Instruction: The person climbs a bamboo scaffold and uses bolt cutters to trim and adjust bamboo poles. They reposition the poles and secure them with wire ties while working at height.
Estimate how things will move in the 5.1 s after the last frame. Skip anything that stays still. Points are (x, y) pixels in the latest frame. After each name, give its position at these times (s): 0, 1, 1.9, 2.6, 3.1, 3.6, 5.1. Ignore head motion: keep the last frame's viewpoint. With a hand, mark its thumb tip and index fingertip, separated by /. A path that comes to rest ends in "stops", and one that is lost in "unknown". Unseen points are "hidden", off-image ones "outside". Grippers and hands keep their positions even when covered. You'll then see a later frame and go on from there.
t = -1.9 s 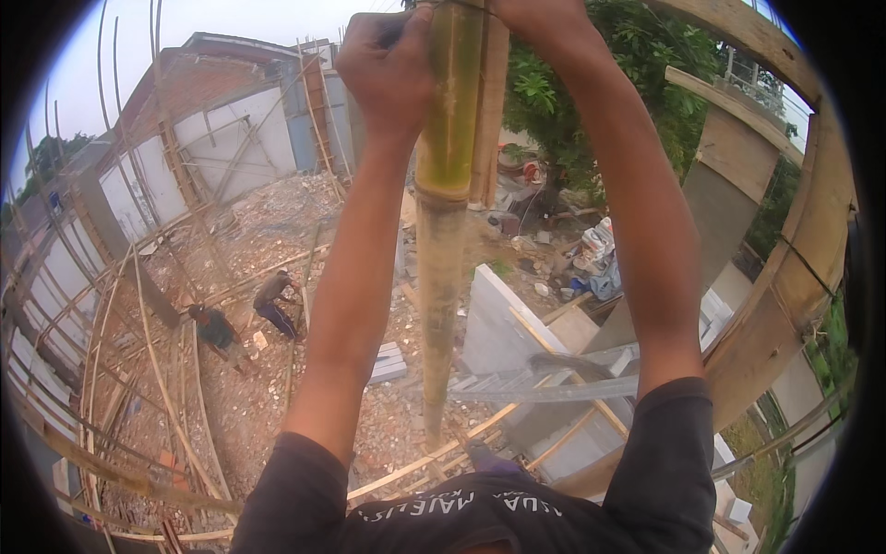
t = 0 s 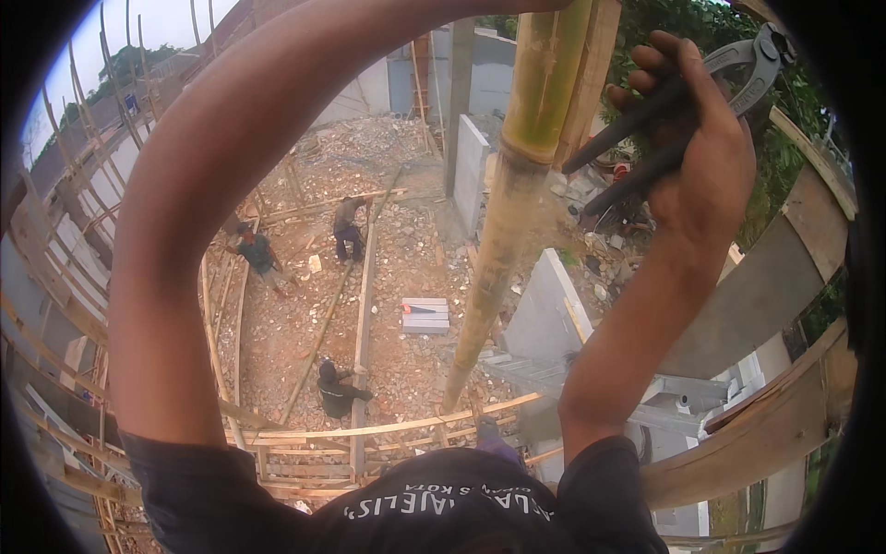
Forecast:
black pincers with orange bands: (681, 114) (485, 21) outside outside outside hidden outside
left hand: outside (488, 47)/(438, 77) outside unknown
right hand: (700, 46)/(663, 37) outside outside unknown

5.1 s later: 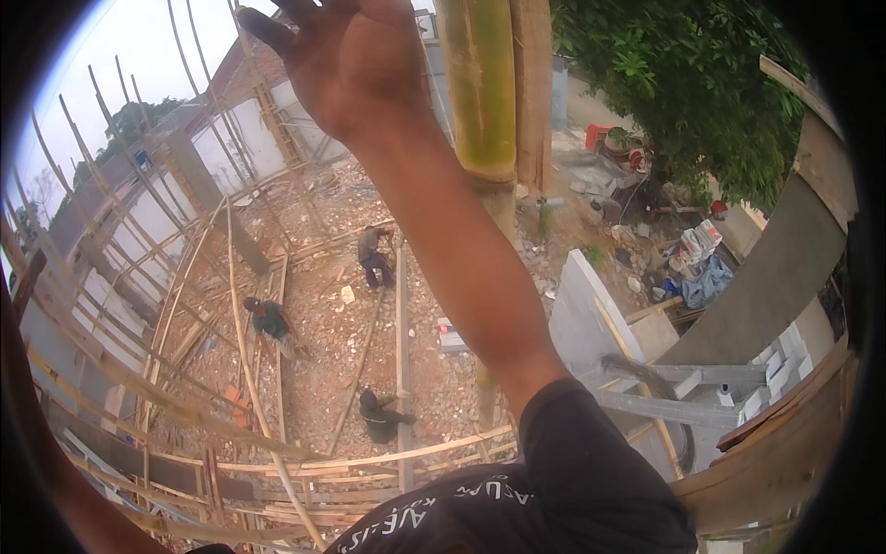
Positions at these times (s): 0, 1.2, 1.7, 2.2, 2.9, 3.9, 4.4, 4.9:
black pincers with orange bands: (284, 28) outside outside (289, 7) hidden (340, 28) (345, 37) (339, 38)
left hand: outside outside outside outside outside (316, 79)/(298, 79) (338, 79)/(313, 81) (330, 84)/(319, 78)
right hand: outside outside outside outside outside (527, 161)/(515, 164) (545, 163)/(544, 155) (522, 178)/(533, 153)

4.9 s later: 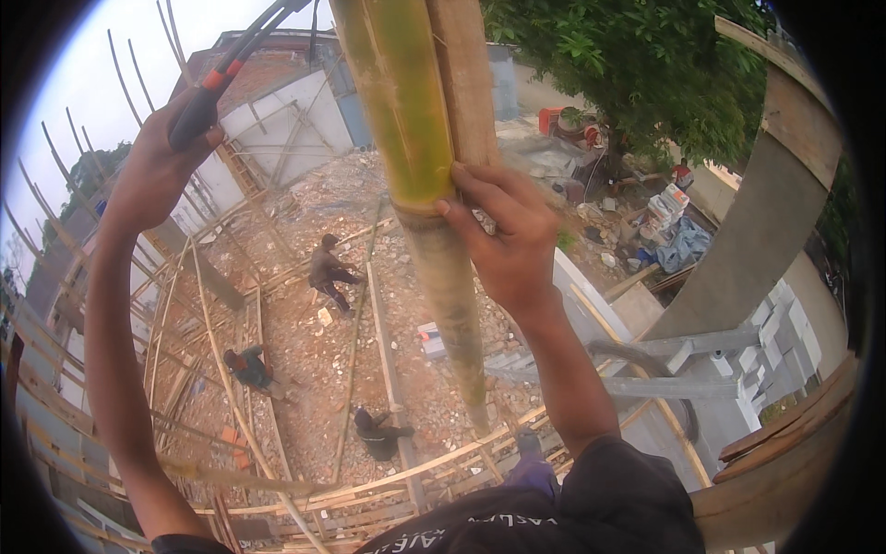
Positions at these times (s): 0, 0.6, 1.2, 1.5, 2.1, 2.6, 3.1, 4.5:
black pincers with orange bands: (221, 75) (233, 74) (198, 64) (208, 76) (147, 36) (197, 6) (188, 43) (199, 56)
left hand: (219, 132)/(208, 128) (231, 128)/(219, 124) (160, 160)/(161, 185) (155, 158)/(194, 197) unknown
right hand: (453, 202)/(463, 169) (450, 202)/(460, 172) (238, 219)/(232, 168) (254, 50)/(201, 20) outside (231, 191)/(248, 178) (444, 187)/(459, 150) (437, 190)/(452, 155)

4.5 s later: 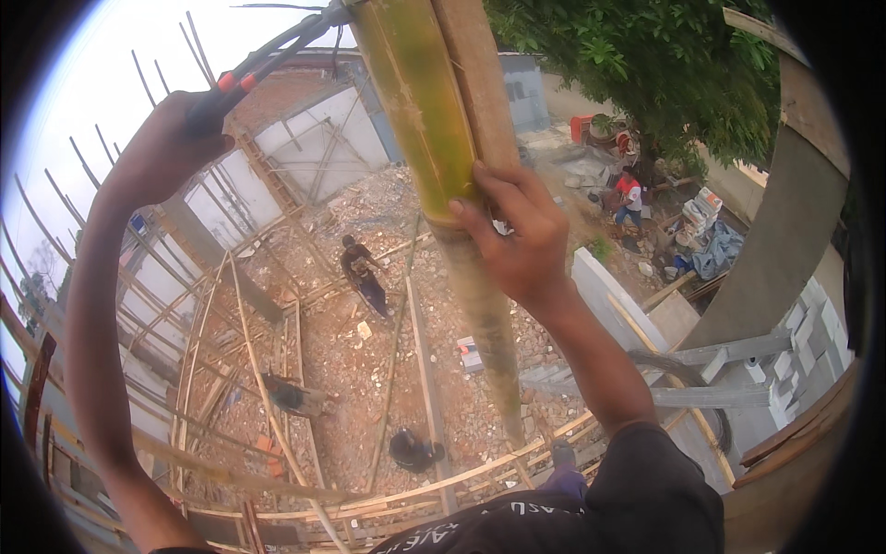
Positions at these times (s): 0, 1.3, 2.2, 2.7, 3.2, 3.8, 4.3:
black pincers with orange bands: (237, 83) (222, 83) (222, 70) (231, 67) (251, 91) (248, 93) (241, 74)
left hand: (222, 144)/(208, 130) (188, 173)/(176, 177) (154, 132)/(148, 108) (143, 129)/(141, 116) (185, 148)/(189, 141) (192, 153)/(195, 138) (169, 140)/(173, 117)
right hand: (468, 205)/(480, 171) (329, 240)/(343, 201) (242, 12)/(209, 33) (330, 192)/(340, 173) (532, 133)/(538, 117) (510, 136)/(506, 131) (510, 137)/(508, 129)

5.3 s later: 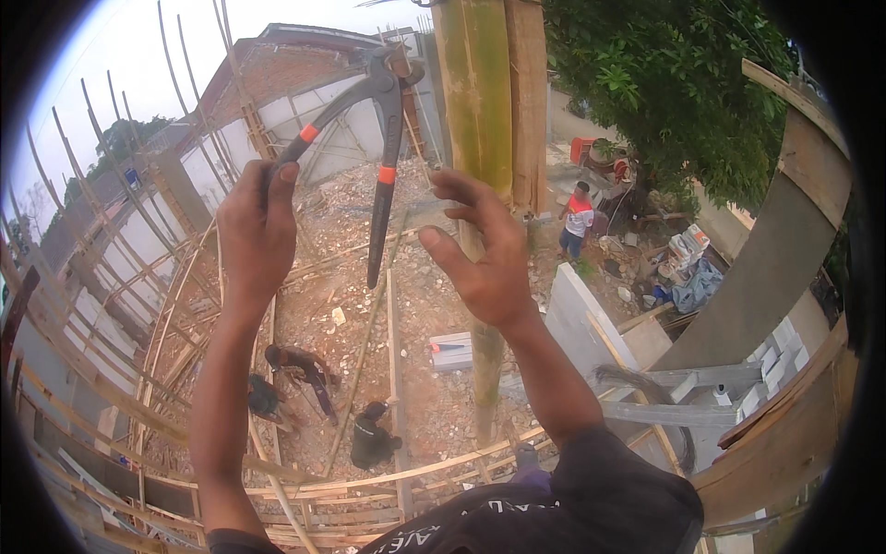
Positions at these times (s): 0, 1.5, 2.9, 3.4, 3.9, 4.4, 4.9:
black pincers with orange bands: (349, 145) (569, 306) (575, 305) (578, 303) (560, 305) (483, 327) (483, 462)
left hand: (288, 168)/(280, 184) (428, 7)/outside (467, 47)/(406, 11) unknown
right hand: (426, 237)/(449, 176) (586, 291)/(564, 268) (587, 283)/(570, 261) (586, 278)/(570, 262) (568, 273)/(548, 266) (483, 308)/(466, 301) (482, 467)/(494, 463)

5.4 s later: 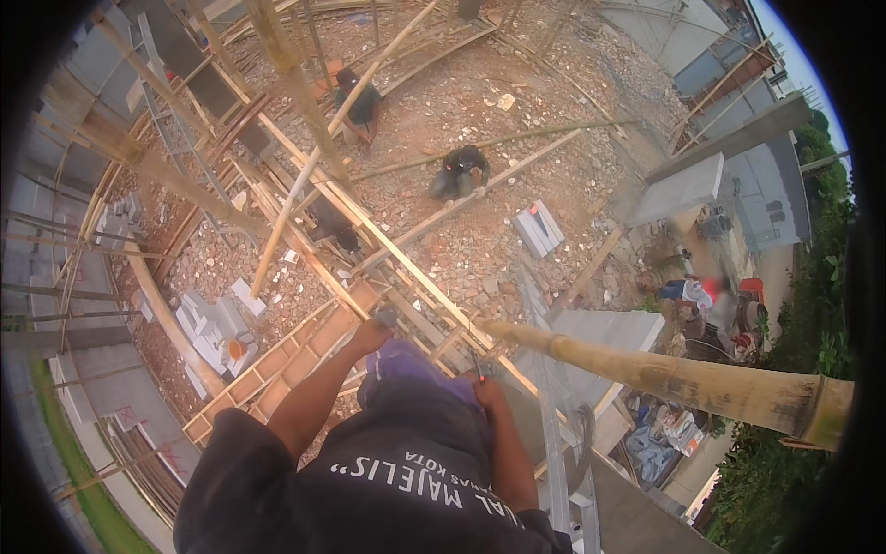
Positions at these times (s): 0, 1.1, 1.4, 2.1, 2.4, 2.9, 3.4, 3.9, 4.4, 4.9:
black pincers with orange bands: (482, 374) (444, 329) (409, 315) (359, 355) (355, 356) (362, 347) (372, 335) (386, 318) (426, 301) (463, 306)
left hand: (393, 331)/(385, 331) (435, 317)/(433, 325) (414, 298)/(419, 306) (359, 368)/(345, 362) (359, 373)/(343, 368) (361, 343)/(348, 339) (367, 363)/(356, 356) (400, 299)/(400, 307) (443, 292)/(432, 290) (500, 319)/(486, 296)
right hand: (474, 383)/(482, 380) (442, 344)/(453, 340) (412, 358)/(418, 341) (472, 540)/(437, 535) outside outside outside (426, 371)/(437, 343) (415, 360)/(429, 322) (446, 341)/(454, 319)

